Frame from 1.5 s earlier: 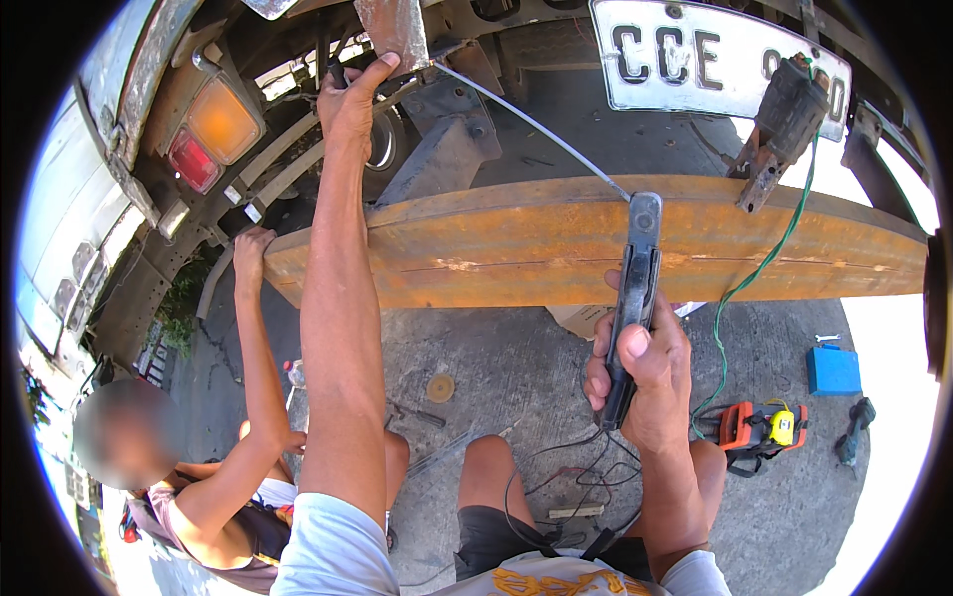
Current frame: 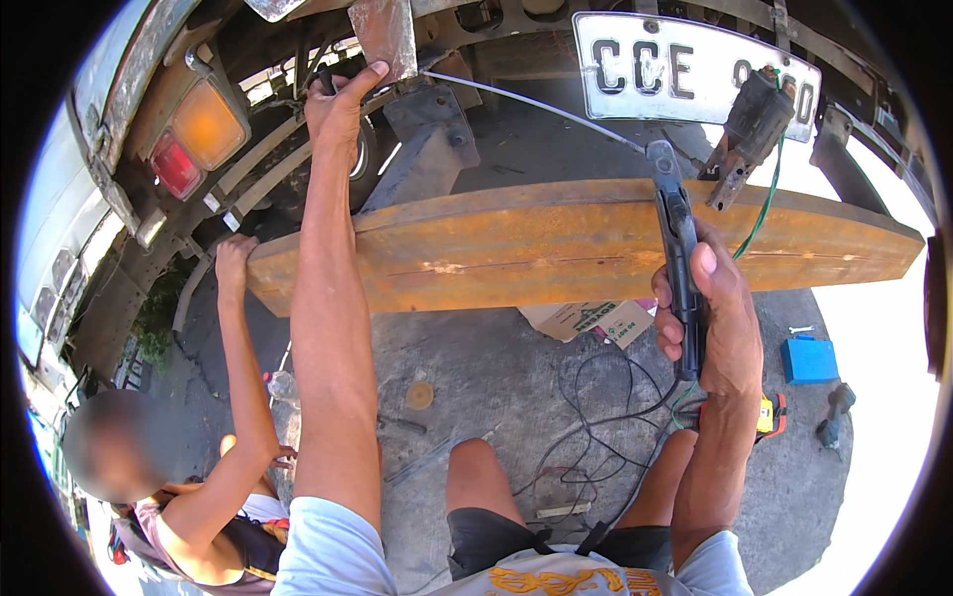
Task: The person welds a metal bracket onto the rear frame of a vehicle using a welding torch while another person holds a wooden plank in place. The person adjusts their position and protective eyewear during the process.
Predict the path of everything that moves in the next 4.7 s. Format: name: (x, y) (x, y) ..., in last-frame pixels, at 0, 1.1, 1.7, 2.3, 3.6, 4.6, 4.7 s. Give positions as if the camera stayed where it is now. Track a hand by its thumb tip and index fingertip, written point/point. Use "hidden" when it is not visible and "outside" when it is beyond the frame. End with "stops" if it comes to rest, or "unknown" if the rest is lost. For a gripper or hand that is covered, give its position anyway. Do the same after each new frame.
black welding electrode holder with rod: (677, 246) (693, 238) (643, 292) (663, 292) (670, 383) (677, 276) (677, 272)
small black lighter-like tool: (325, 79) (333, 75) (331, 78) (316, 79) (402, 144) (369, 164) (366, 163)
left hand: (381, 65)/(346, 84) (390, 68)/(349, 80) (389, 67)/(346, 81) (348, 50)/(337, 80) (391, 175)/(389, 178) (375, 171)/(365, 178) (375, 171)/(363, 179)
right hand: (647, 285)/(665, 224) (627, 348)/(716, 209) (574, 361)/(659, 266) (590, 358)/(681, 270) (584, 441)/(717, 353) (606, 397)/(714, 226) (607, 393)/(712, 218)

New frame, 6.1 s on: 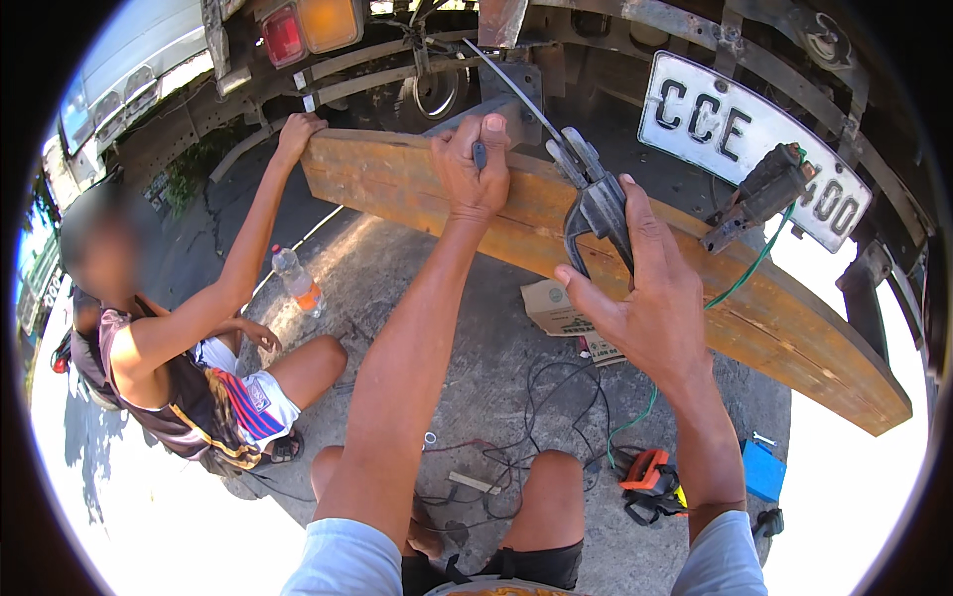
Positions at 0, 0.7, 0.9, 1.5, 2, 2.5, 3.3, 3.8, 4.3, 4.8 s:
black welding electrode holder with rod: (600, 206) (612, 211) (620, 212) (594, 191) (572, 176) (575, 177) (498, 369) (467, 379) (469, 384) (471, 392)
black sunglasses: hidden hidden hidden hidden (214, 244) (222, 264) (318, 355) (379, 374) (390, 391) (414, 395)
small black lighter-like tool: (479, 155) (530, 185) (534, 186) (436, 219) (118, 366) (145, 280) (275, 333) (339, 359) (328, 381) (318, 401)
left hand: (500, 112)/(501, 125) (559, 184)/(552, 165) (561, 185)/(558, 165) (442, 205)/(443, 170) (113, 329)/(112, 322) (158, 254)/(151, 231) (279, 299)/(288, 273) (356, 347)/(352, 321) (357, 360)/(351, 329) (363, 371)/(353, 346)
right hand: (576, 276)/(630, 181) (581, 270)/(635, 184) (587, 265)/(642, 183) (571, 210)/(612, 141) (548, 226)/(591, 142) (547, 225)/(593, 140) (483, 411)/(513, 342) (473, 395)/(473, 376) (483, 376)/(470, 369) (460, 377)/(464, 364)

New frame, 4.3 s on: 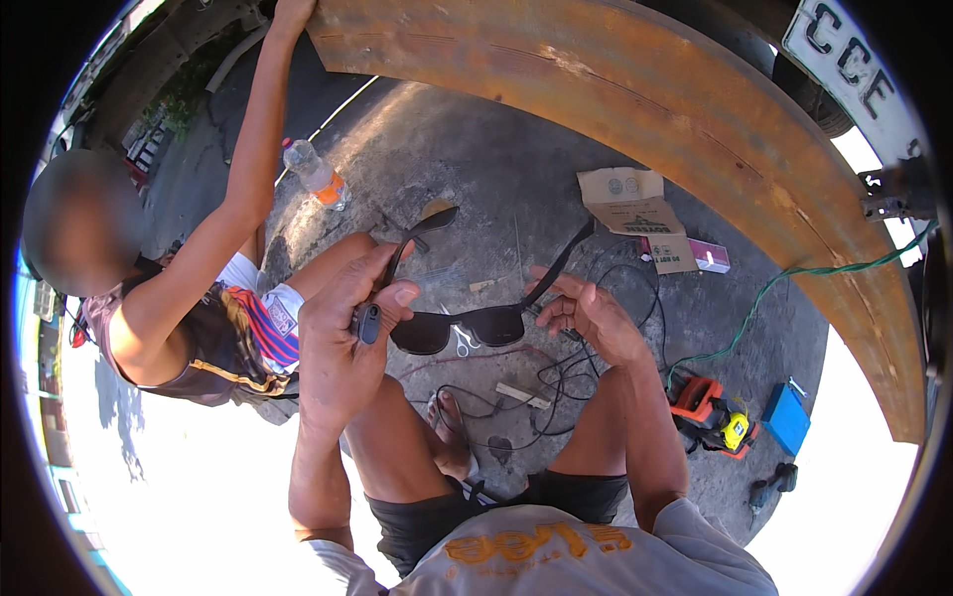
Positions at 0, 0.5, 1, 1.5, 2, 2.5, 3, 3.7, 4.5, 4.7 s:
black welding electrode holder with rod: (525, 286) (534, 300) (548, 321) (548, 321) (548, 321) (560, 318) (573, 315) (925, 249) (792, 127) (760, 107)
black sunglasses: (457, 328) (503, 345) (558, 398) hidden hidden hidden hidden hidden hidden hidden
small black lighter-like tool: (366, 322) (360, 374) hidden hidden hidden hidden (236, 237) (750, 57) hidden hidden
left hand: (407, 287)/(396, 240) (427, 319)/(404, 275) (316, 571)/(269, 467) unknown
right hand: (562, 290)/(539, 277) (564, 314)/(566, 292) (713, 500)/(726, 383) (771, 568)/(815, 509) (715, 421)/(714, 373) (534, 318)/(532, 289) (583, 341)/(595, 306) unknown

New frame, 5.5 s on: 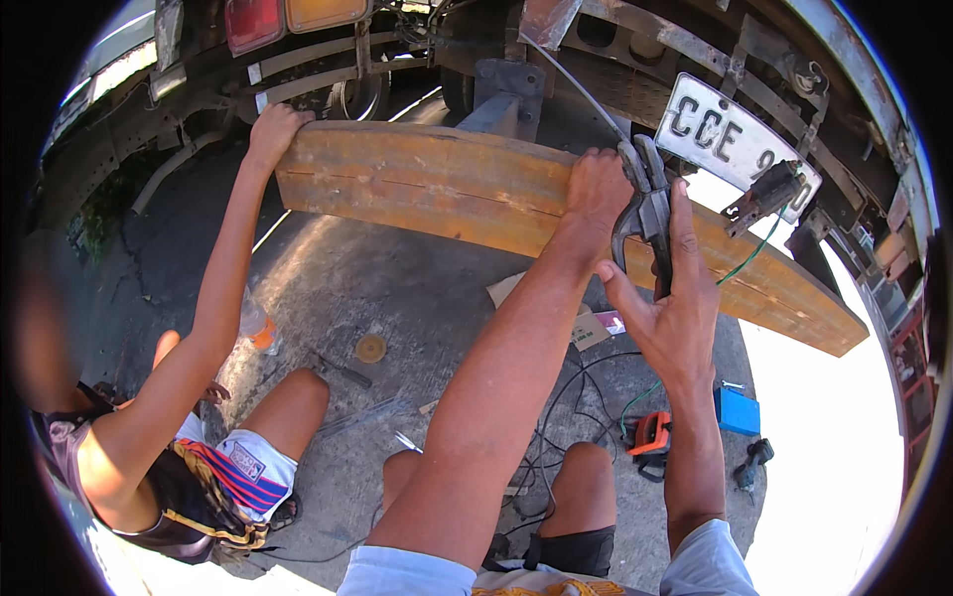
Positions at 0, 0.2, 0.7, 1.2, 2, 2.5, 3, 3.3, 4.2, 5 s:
black welding electrode holder with rod: (645, 212) (646, 213) (650, 210) (659, 208) (661, 216) (659, 218) (658, 215) (664, 220) (659, 215) (655, 209)
left hand: (627, 169)/(625, 172) (632, 174)/(623, 175) (641, 173)/(626, 178) (647, 177)/(628, 176) (653, 168)/(630, 176) (654, 172)/(632, 175) (655, 169)/(635, 174) (651, 177)/(635, 170) (651, 169)/(637, 172) (653, 179)/(635, 178)

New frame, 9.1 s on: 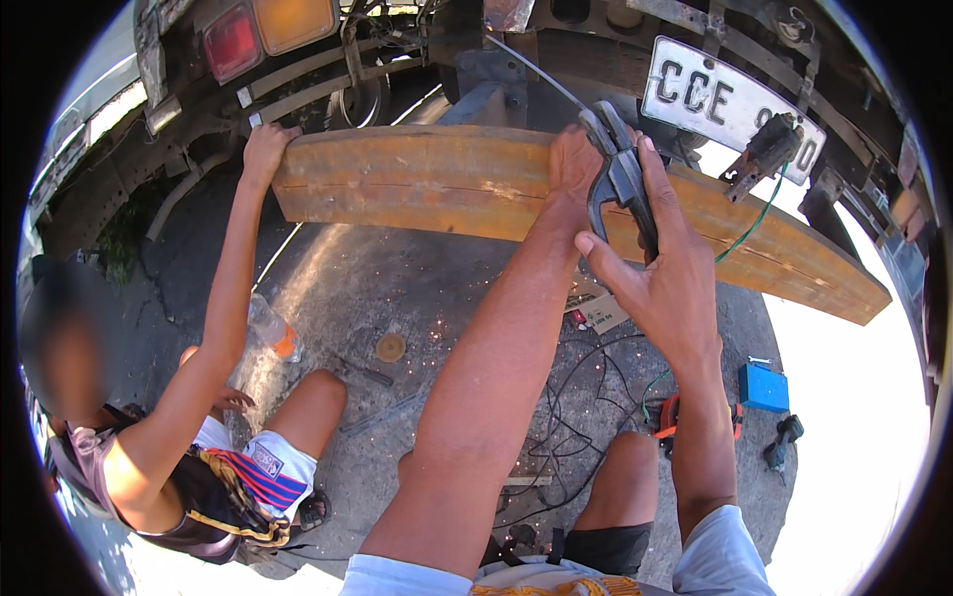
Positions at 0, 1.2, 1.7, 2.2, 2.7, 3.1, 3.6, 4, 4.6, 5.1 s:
black welding electrode holder with rod: (621, 176) (620, 166) (617, 156) (637, 179) (620, 178) (617, 163) (615, 161) (628, 160) (774, 299) (780, 462)
small black lighter-like tool: hidden hidden hidden hidden hidden hidden hidden hidden (637, 144) (662, 158)
left hand: (642, 151)/(630, 150) (643, 156)/(627, 152) (640, 153)/(628, 148) (615, 145)/(610, 150) (635, 146)/(617, 147) (635, 156)/(625, 152) (635, 158)/(624, 148) (621, 165)/(610, 162) (635, 145)/(609, 137) (643, 151)/(630, 155)
right hand: (595, 242)/(650, 142) (587, 234)/(648, 133) (583, 218)/(643, 122) (610, 238)/(665, 151) (596, 250)/(650, 149) (586, 227)/(642, 130) (585, 226)/(639, 127) (596, 217)/(653, 126) (705, 330)/(802, 286) (715, 464)/(781, 438)

